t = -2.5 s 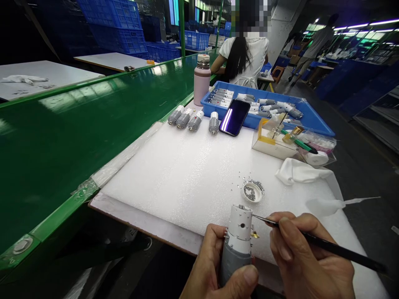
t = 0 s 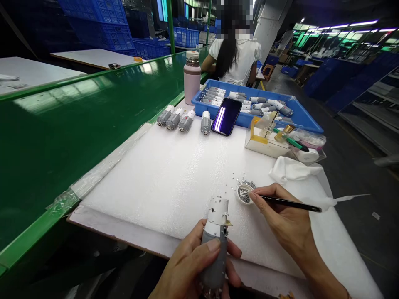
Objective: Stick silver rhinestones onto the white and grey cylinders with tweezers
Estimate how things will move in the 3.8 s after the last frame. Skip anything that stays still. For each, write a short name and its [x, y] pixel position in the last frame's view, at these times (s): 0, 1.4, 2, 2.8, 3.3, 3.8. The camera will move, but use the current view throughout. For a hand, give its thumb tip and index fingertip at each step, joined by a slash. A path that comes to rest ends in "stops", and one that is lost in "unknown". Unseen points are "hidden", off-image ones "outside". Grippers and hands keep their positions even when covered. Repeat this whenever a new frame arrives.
white and grey cylinder: [215, 243] [204, 230] [216, 217] [211, 235] [210, 234] [217, 241]
black tweezers: [284, 202] [284, 205] [297, 268] [285, 281] [289, 277] [304, 244]
left hand: [221, 234]/[235, 247] [229, 228]/[224, 223] [241, 222]/[233, 212] [227, 225]/[225, 218] [225, 224]/[223, 217] [225, 231]/[234, 228]
right hand: [251, 194]/[253, 197] [253, 196]/[254, 199] [257, 256]/[262, 262] [252, 267]/[254, 263] [252, 254]/[256, 260] [268, 232]/[271, 240]

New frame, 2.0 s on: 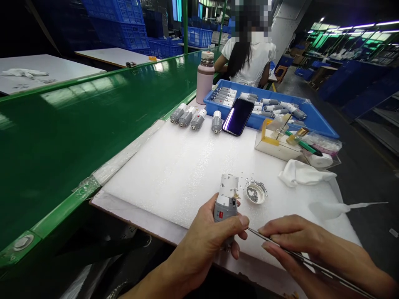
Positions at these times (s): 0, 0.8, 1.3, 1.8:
white and grey cylinder: [226, 210] [221, 226] [220, 225] [227, 232]
black tweezers: [305, 261] [293, 271] [297, 267] [313, 240]
left hand: [252, 216]/[242, 207] [237, 218]/[234, 212] [235, 217]/[232, 211] [236, 223]/[243, 222]
right hand: [266, 248]/[271, 252] [260, 258]/[263, 252] [261, 245]/[265, 250] [277, 227]/[280, 236]

